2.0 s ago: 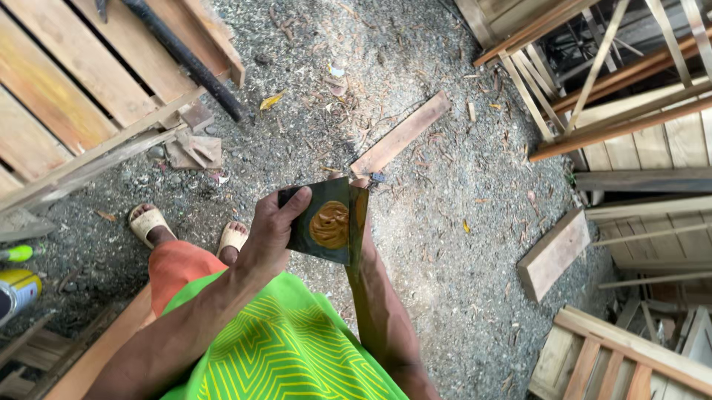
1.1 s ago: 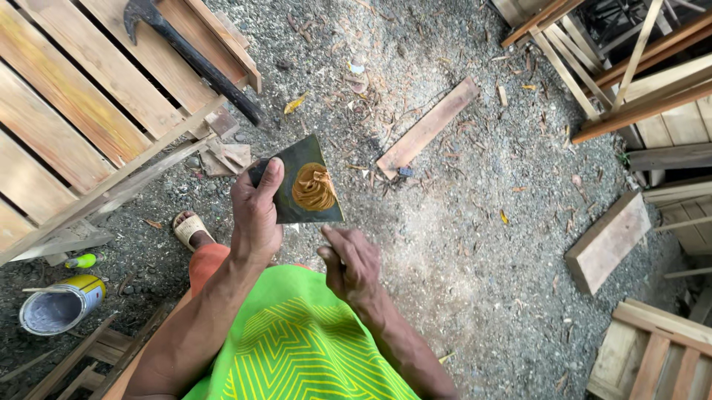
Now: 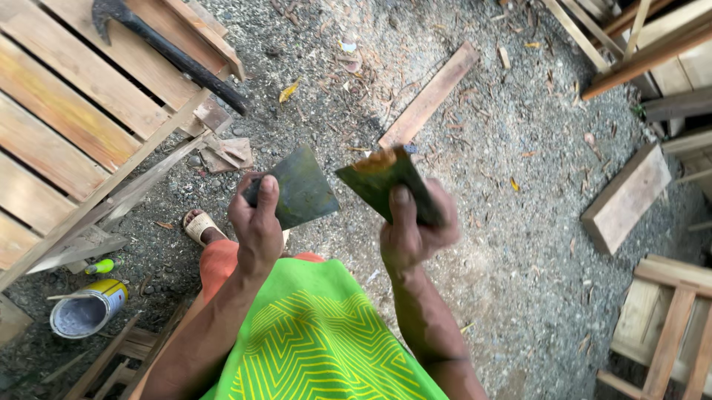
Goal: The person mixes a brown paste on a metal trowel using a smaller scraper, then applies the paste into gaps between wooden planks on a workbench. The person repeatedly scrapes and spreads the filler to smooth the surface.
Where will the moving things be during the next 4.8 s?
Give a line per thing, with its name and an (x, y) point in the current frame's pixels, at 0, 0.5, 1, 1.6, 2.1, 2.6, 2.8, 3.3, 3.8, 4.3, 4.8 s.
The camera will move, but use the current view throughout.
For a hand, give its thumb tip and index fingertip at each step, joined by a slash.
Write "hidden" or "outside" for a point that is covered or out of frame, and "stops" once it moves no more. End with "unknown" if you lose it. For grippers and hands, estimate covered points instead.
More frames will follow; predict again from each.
metal trowel plate with a blob of brown paste: (298, 189) (294, 178) (296, 177) (130, 180) outside outside outside outside outside outside outside
smaller dark metal scraper: (386, 186) (348, 186) (338, 189) (211, 173) outside outside outside outside outside outside outside
left hand: (268, 176)/(277, 190) (261, 159)/(278, 157) (260, 151)/(279, 154) (82, 170)/(103, 157) outside outside outside outside outside outside outside
right hand: (400, 191)/(409, 178) (352, 200)/(349, 178) (352, 212)/(349, 177) (224, 195)/(210, 172) outside outside outside outside outside outside outside

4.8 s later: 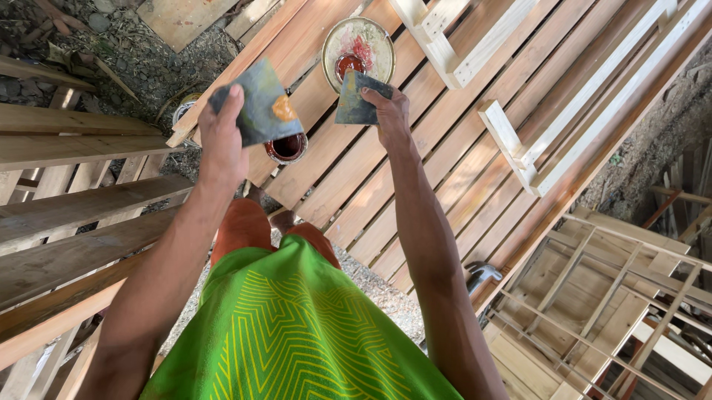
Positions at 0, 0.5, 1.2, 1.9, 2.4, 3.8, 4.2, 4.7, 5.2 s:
metal trowel plate with a blob of brown paste: (259, 106) (300, 63) (304, 58) (246, 86) (257, 81) (259, 76) (270, 75) (341, 81) (399, 133)
smaller dark metal scraper: (363, 99) (369, 98) (391, 95) (369, 95) (370, 96) (370, 93) (371, 92) (398, 112) (471, 183)
left hand: (236, 91)/(244, 91) (292, 38)/(299, 45) (291, 34)/(300, 44) (218, 66)/(228, 68) (236, 61)/(246, 68) (239, 57)/(247, 60) (256, 56)/(265, 61) (333, 61)/(341, 71) (390, 108)/(398, 114)
right hand: (364, 90)/(363, 85) (371, 90)/(376, 85) (387, 86)/(395, 83) (367, 83)/(368, 78) (370, 84)/(370, 80) (369, 84)/(370, 80) (371, 84)/(373, 80) (405, 116)/(406, 102) (451, 203)/(440, 188)

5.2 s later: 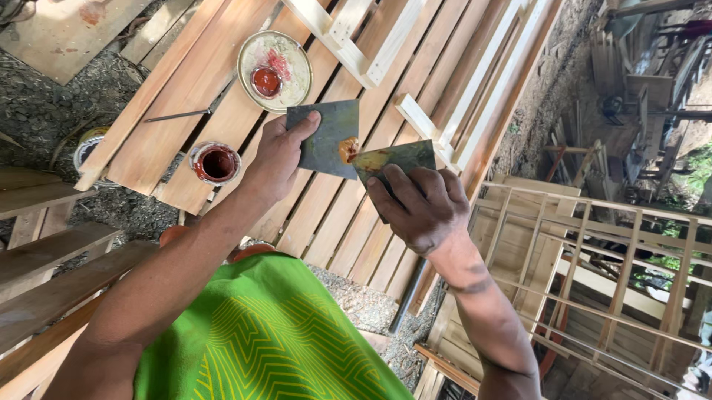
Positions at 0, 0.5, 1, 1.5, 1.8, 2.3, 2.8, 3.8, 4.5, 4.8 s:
metal trowel plate with a blob of brown paste: (327, 137) (382, 199) (414, 282) (419, 326) (421, 352) (425, 383) (421, 389) outside outside outside
smaller dark metal scraper: (395, 170) (445, 241) (478, 325) (470, 383) outside outside outside outside outside outside
left hand: (314, 114)/(323, 119) (376, 182)/(381, 187) (415, 260)/(418, 261) (418, 315)/(418, 317) (422, 338)/(420, 341) (428, 371)/(421, 376) (421, 378)/(418, 380) outside outside outside/(422, 399)
right hand: (383, 190)/(370, 179) (429, 263)/(423, 253) (457, 334)/(455, 333) (447, 388)/(451, 393) outside outside outside outside outside outside

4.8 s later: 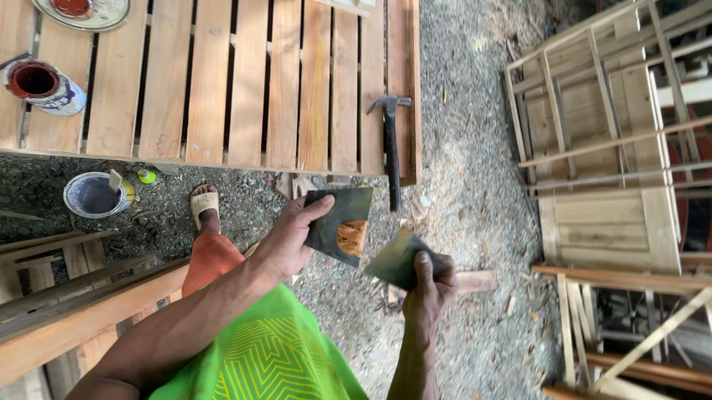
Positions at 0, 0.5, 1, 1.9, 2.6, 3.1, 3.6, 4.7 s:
metal trowel plate with a blob of brown paste: (339, 223) (333, 195) (354, 195) (373, 241) (369, 246) (366, 279) (375, 275) (387, 260)
smaller dark metal scraper: (403, 261) (398, 271) (381, 256) (396, 283) (394, 290) (423, 304) (399, 323) (420, 294)
left hand: (332, 202)/(347, 205) (314, 180)/(325, 177) (334, 194)/(345, 188) (368, 223)/(378, 227) (361, 225)/(372, 226) (366, 253)/(377, 259) (375, 250)/(384, 256) (383, 237)/(391, 240)
right hand: (426, 254)/(425, 258) (424, 280)/(421, 267) (396, 263)/(404, 252) (382, 287)/(398, 285) (381, 303)/(393, 283) (454, 304)/(441, 303) (419, 316)/(403, 315) (409, 329)/(429, 304)

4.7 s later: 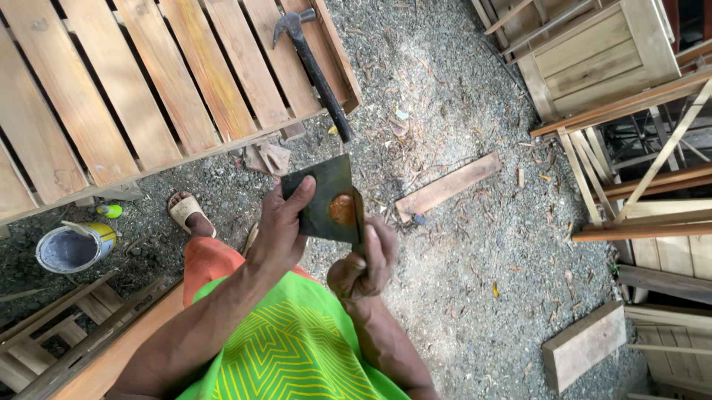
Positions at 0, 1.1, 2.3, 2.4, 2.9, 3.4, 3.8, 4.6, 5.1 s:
metal trowel plate with a blob of brown paste: (324, 200) (323, 221) (314, 182) (310, 186) (330, 184) (327, 177) (328, 183) (295, 169) (310, 189)
smaller dark metal scraper: (359, 222) (377, 215) (366, 189) (374, 198) (386, 184) (381, 195) (391, 210) (392, 209) (355, 213)
left hand: (305, 178)/(321, 177) (315, 231)/(322, 215) (306, 184)/(314, 200) (304, 180)/(313, 197) (319, 163)/(330, 175) (320, 168)/(334, 176) (317, 165)/(331, 166) (281, 165)/(294, 159) (299, 191)/(306, 172)
right hand: (360, 262)/(372, 228) (389, 221)/(396, 210) (368, 226)/(353, 216) (369, 222)/(354, 218) (381, 197)/(370, 188) (376, 222)/(368, 219) (377, 218)/(370, 219) (406, 214)/(407, 196) (361, 210)/(368, 196)

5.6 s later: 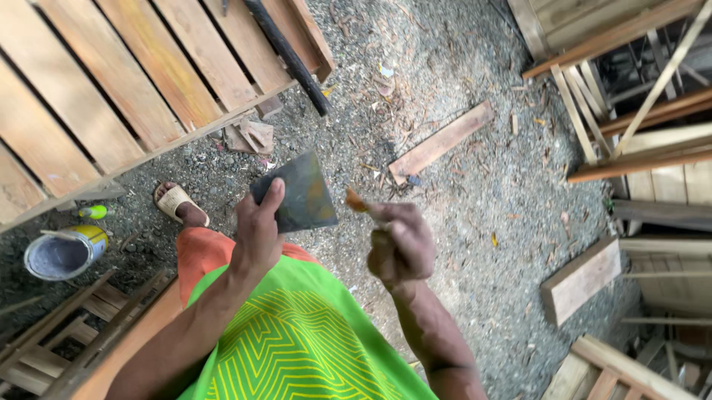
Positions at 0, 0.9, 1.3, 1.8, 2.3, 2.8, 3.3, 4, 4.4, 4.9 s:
metal trowel plate with a blob of brown paste: (298, 196) (278, 164) (152, 140) outside outside outside outside outside outside outside
smaller dark metal scraper: (369, 209) (342, 175) (205, 150) (33, 84) outside outside outside hidden hidden hidden
left hand: (280, 182)/(295, 195) (253, 147)/(282, 156) (101, 126)/(134, 123) outside outside outside outside outside outside outside
right hand: (377, 228)/(385, 219) (343, 212)/(335, 174) (224, 180)/(216, 137) (26, 42)/(25, 46) outside outside outside outside outside outside

